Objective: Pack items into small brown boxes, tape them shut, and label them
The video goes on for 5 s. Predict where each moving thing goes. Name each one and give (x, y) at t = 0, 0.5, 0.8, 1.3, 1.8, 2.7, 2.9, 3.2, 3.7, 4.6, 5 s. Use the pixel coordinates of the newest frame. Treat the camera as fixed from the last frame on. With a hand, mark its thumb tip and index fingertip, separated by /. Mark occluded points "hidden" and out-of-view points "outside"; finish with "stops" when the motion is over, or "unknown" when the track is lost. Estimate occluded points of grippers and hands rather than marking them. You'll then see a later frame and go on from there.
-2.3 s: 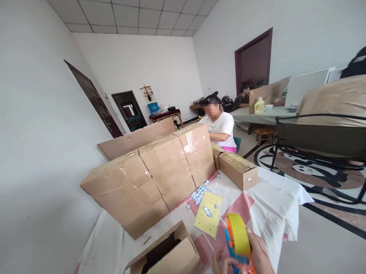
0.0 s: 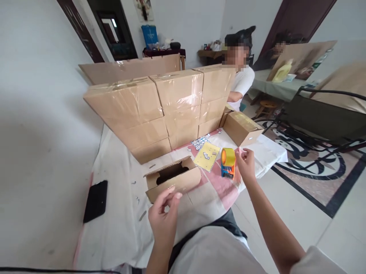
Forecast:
small brown cardboard box: (173, 180) (173, 180) (173, 180) (171, 176) (174, 179) (171, 179) (170, 181) (170, 179) (170, 177) (191, 174) (191, 174)
small white label sticker: hidden hidden hidden hidden hidden hidden hidden hidden (210, 134) (224, 133) (215, 154)
strip of clear tape: (173, 194) (177, 194) (178, 189) (177, 179) (170, 177) (174, 174) stops
left hand: (178, 192)/(172, 187) (177, 196)/(169, 188) (165, 185)/(154, 176) (173, 188)/(168, 174) (173, 190)/(172, 177) (170, 191)/(177, 182) (169, 191)/(178, 182) (170, 189)/(179, 179) (169, 189)/(178, 178) (189, 162)/(193, 156) (209, 155)/(209, 153)
right hand: (233, 151)/(236, 150) (180, 187)/(180, 190) (189, 184)/(191, 189) (186, 177)/(188, 179) (172, 170)/(174, 171) (207, 152)/(204, 153) (209, 152)/(207, 152) (215, 146)/(214, 147) (210, 139)/(211, 138) (226, 131)/(222, 129) (221, 155)/(219, 154)

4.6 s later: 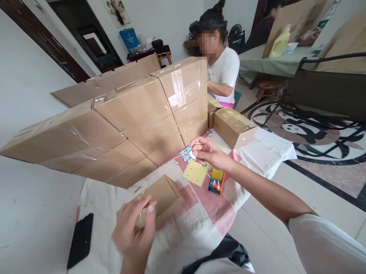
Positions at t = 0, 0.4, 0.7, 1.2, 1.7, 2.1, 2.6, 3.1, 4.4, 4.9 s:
small brown cardboard box: (157, 202) (157, 202) (157, 202) (157, 202) (157, 202) (157, 212) (156, 221) (155, 218) (149, 220) hidden
small white label sticker: (193, 155) (180, 190) (150, 215) (151, 218) (185, 242) (189, 210) (183, 218) (180, 211) (180, 210) (179, 208)
left hand: (147, 206)/(147, 200) (170, 194)/(172, 190) (140, 205)/(141, 201) (148, 221)/(149, 220) (177, 241)/(182, 242) (143, 208)/(140, 193) (144, 216)/(142, 198) (143, 213)/(141, 196) (140, 209)/(141, 193) unknown
right hand: (193, 153)/(192, 147) (188, 189)/(188, 186) (187, 197)/(187, 196) (185, 209)/(185, 210) (189, 239)/(186, 244) (191, 206)/(190, 209) (182, 218)/(184, 218) (183, 221)/(175, 209) (183, 218)/(176, 213) (179, 218)/(175, 212)

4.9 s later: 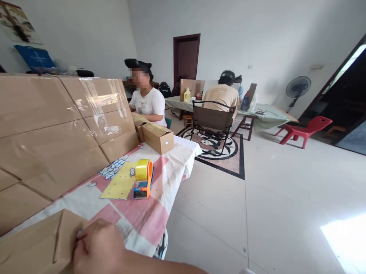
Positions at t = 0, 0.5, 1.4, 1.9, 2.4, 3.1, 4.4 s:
small brown cardboard box: hidden hidden outside outside outside outside (183, 153)
small white label sticker: (80, 234) (80, 233) (80, 234) (75, 237) (74, 236) (72, 238) hidden
right hand: (79, 250)/(71, 246) (82, 236)/(74, 239) (77, 236)/(78, 231) (79, 249)/(66, 245) (85, 242)/(69, 237) (91, 238)/(88, 219) (189, 163)/(201, 147)

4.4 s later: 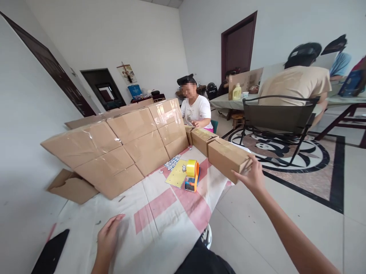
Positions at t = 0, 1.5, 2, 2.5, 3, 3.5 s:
small brown cardboard box: (229, 159) (169, 142) stops
small brown cardboard box: (73, 187) (55, 182) (29, 202) outside (86, 229) (117, 216)
yellow snack box: hidden (86, 180) (84, 170) (62, 187) (124, 159) (126, 212)
left hand: (118, 217)/(121, 218) (67, 179)/(65, 179) (38, 215)/(40, 212) (1, 263)/outside outside (86, 251)/(83, 258)
right hand: (234, 171)/(250, 156) (84, 201)/(83, 195) (71, 181)/(79, 175) (64, 197)/(72, 191) (128, 168)/(127, 155) (141, 201)/(137, 201)

